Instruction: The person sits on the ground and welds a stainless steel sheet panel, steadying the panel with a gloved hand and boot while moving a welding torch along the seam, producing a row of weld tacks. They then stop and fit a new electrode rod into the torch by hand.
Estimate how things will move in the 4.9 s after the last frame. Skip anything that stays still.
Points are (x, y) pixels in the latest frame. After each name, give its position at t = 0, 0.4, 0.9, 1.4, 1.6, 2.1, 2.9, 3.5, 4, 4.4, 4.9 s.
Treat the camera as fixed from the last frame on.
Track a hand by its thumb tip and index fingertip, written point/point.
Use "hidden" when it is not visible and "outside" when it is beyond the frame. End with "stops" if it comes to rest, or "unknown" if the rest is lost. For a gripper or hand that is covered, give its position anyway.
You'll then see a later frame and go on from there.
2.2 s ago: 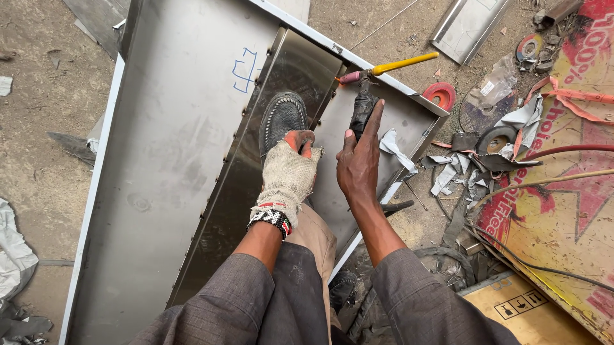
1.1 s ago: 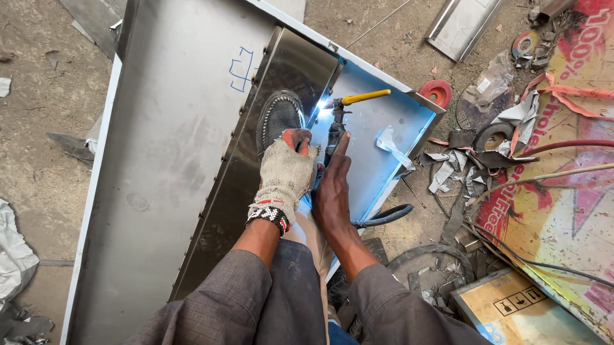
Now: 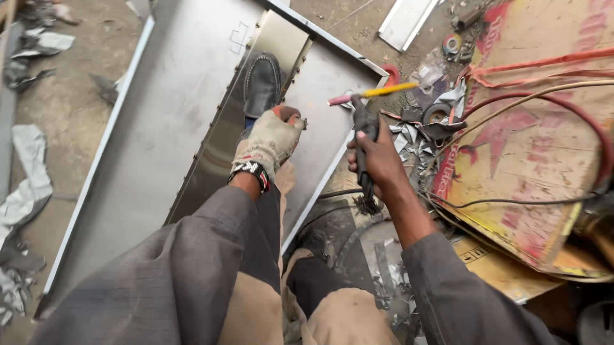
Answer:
black welding torch with pink nozzle: (365, 129) (369, 267) outside outside outside outside outside outside outside outside outside
yellow torch back cap: (389, 90) (409, 231) (268, 324) outside outside outside outside outside outside outside outside
grey and orange work glove: (271, 141) (275, 253) outside outside outside outside outside outside outside outside outside
left hand: (297, 117)/(298, 116) (309, 222)/(306, 218) outside/(273, 340) outside outside outside outside outside outside outside outside
right hand: (362, 132)/(367, 118) (365, 281)/(354, 279) outside outside outside outside outside outside outside outside outside

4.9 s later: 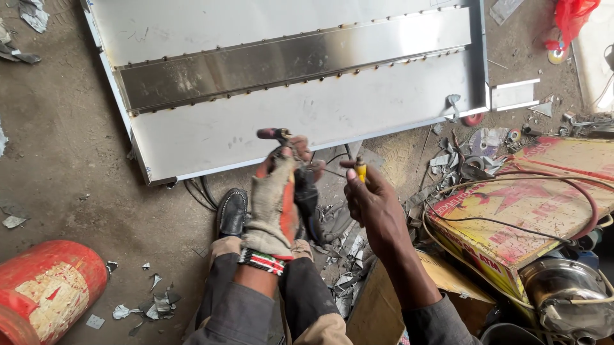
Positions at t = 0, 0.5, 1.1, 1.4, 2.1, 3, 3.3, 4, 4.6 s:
black welding torch with pink nozzle: (302, 177) (258, 132) (244, 88) (240, 77) (245, 82) (251, 84) (242, 95) (245, 99) (240, 104)
yellow torch back cap: (361, 172) (319, 146) (281, 98) (258, 122) stops
grey and orange work glove: (274, 196) (232, 131) (228, 109) (229, 100) (235, 105) (239, 108) (227, 103) (217, 89) (215, 92)
left hand: (290, 147)/(300, 140) (260, 93)/(265, 98) (247, 84)/(249, 88) (242, 79)/(245, 84) (247, 84)/(247, 87) (249, 86)/(251, 90) (248, 78)/(251, 82) (229, 70)/(216, 52) (228, 65)/(227, 75)
right hand: (350, 174)/(342, 166) (318, 153)/(326, 153) (292, 113)/(295, 111) (275, 95)/(278, 95) (262, 80)/(265, 87) (264, 79)/(269, 82) (268, 92)/(269, 86) (244, 124)/(247, 119) (244, 131)/(251, 130)

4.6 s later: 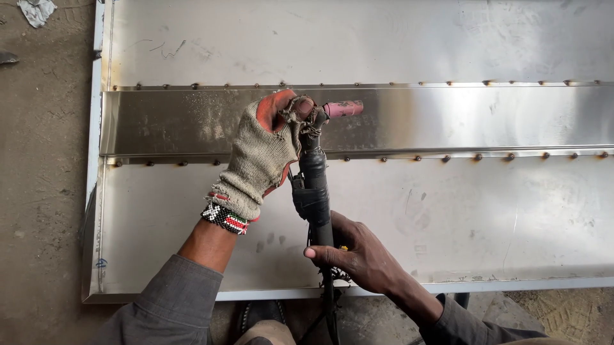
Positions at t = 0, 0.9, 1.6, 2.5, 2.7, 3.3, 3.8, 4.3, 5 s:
black welding torch with pink nozzle: (313, 187) (422, 161) (407, 167) (458, 149) (486, 142) (423, 170) (428, 172) (428, 177) (368, 190)
grey and orange work glove: (263, 153) (63, 195) (287, 253) (309, 249) (338, 213) (321, 225) (322, 224) (284, 227) (284, 227)
thin electrode rod: hidden hidden hidden (516, 74) (551, 49) (477, 78) (432, 95) (439, 92) (362, 118)
left hand: (309, 99)/(299, 121) (205, 169)/(207, 200) (356, 227)/(377, 208) (319, 253)/(325, 222) (217, 256)/(228, 254) (218, 110)/(296, 110) (281, 121)/(315, 107) (377, 181)/(380, 161) (363, 173)/(373, 169)
right hand: (305, 250)/(320, 246) (401, 199)/(406, 209) (359, 210)/(357, 198) (393, 184)/(408, 189) (421, 179)/(433, 176) (385, 205)/(392, 201) (391, 212)/(401, 196) (391, 210)/(403, 209) (367, 239)/(352, 228)

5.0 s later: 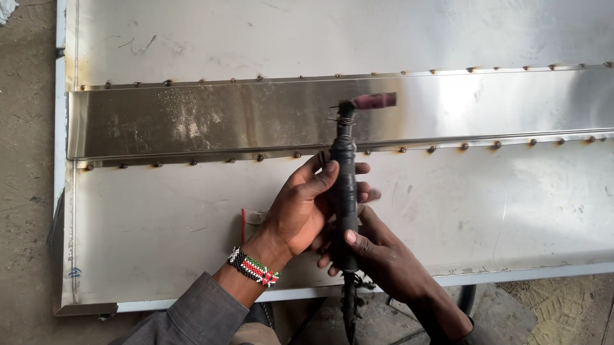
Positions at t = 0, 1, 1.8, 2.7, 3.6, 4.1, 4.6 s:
black welding torch with pink nozzle: (343, 182) (352, 208) (346, 206) (346, 207) (338, 182) (390, 198) (396, 211)
left hand: (336, 164)/(348, 160) (357, 179)/(353, 185) (350, 116)/(349, 112) (313, 89)/(308, 90) (354, 194)/(340, 192) (400, 216)/(390, 208) (406, 230)/(394, 227)
right hand: (343, 234)/(330, 223) (316, 249)/(319, 234) (318, 251)/(323, 242) (323, 249)/(328, 243) (360, 231)/(352, 233) (482, 201)/(477, 200) outside

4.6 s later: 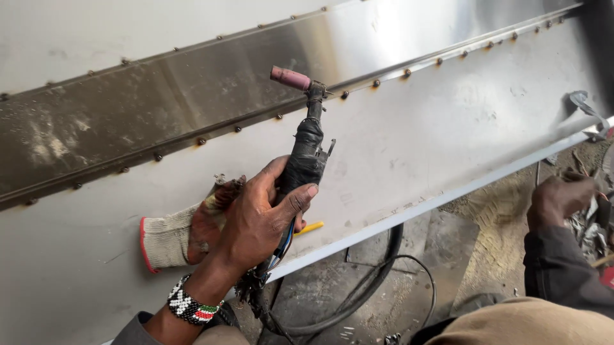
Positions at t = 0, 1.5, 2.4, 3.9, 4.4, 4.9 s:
black welding torch with pink nozzle: (302, 170) (276, 177) (242, 175) (159, 159) (185, 175) (253, 195)
yellow torch back cap: (310, 227) (310, 227) (310, 227) (310, 227) (276, 231) (304, 123)
thin electrode rod: hidden (294, 104) hidden hidden (185, 87) hidden
left hand: (315, 186)/(308, 186) (284, 198)/(287, 190) (265, 177)/(232, 186) (129, 157)/(171, 174) (162, 165)/(195, 193) (223, 194)/(266, 179)
right hand: (550, 178)/(560, 171) (339, 102)/(353, 96) (257, 212)/(239, 205) (286, 179)/(284, 169) (280, 239)/(268, 225) (312, 139)/(305, 115)

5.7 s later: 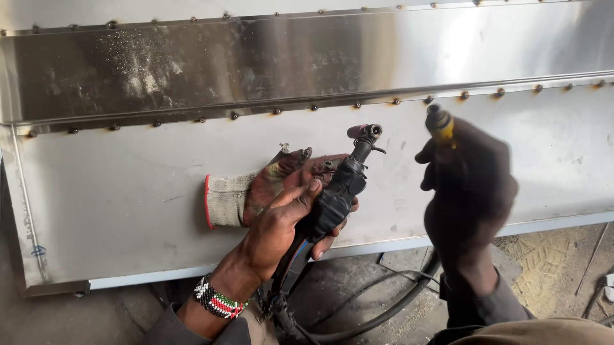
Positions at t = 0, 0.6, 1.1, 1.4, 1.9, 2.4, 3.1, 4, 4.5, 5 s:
black welding torch with pink nozzle: (339, 196) (328, 163) (374, 173) (366, 177) (368, 176) (369, 180) (371, 181) (377, 178) (328, 157) (210, 191)
yellow torch back cap: (442, 129) (411, 182) (410, 204) (405, 210) (401, 209) (402, 214) (407, 215) (411, 213) (328, 245) (362, 155)
thin electrode rod: hidden (255, 92) (287, 85) (273, 92) (279, 91) (281, 94) (278, 95) (293, 90) hidden hidden
left hand: (319, 186)/(350, 179) (326, 158)/(335, 155) (260, 106)/(247, 96) (241, 75)/(256, 95) (270, 95)/(239, 41) (240, 90)/(255, 107) (262, 93)/(257, 108) (225, 110)/(226, 100) (348, 184)/(344, 157) (212, 188)/(201, 144)
right hand: (429, 144)/(423, 127) (383, 194)/(381, 199) (361, 226)/(394, 226) (356, 233)/(389, 231) (358, 231)/(388, 228) (359, 234)/(390, 232) (363, 241)/(381, 228) (370, 237)/(397, 232) (305, 260)/(327, 232) (375, 171)/(366, 158)

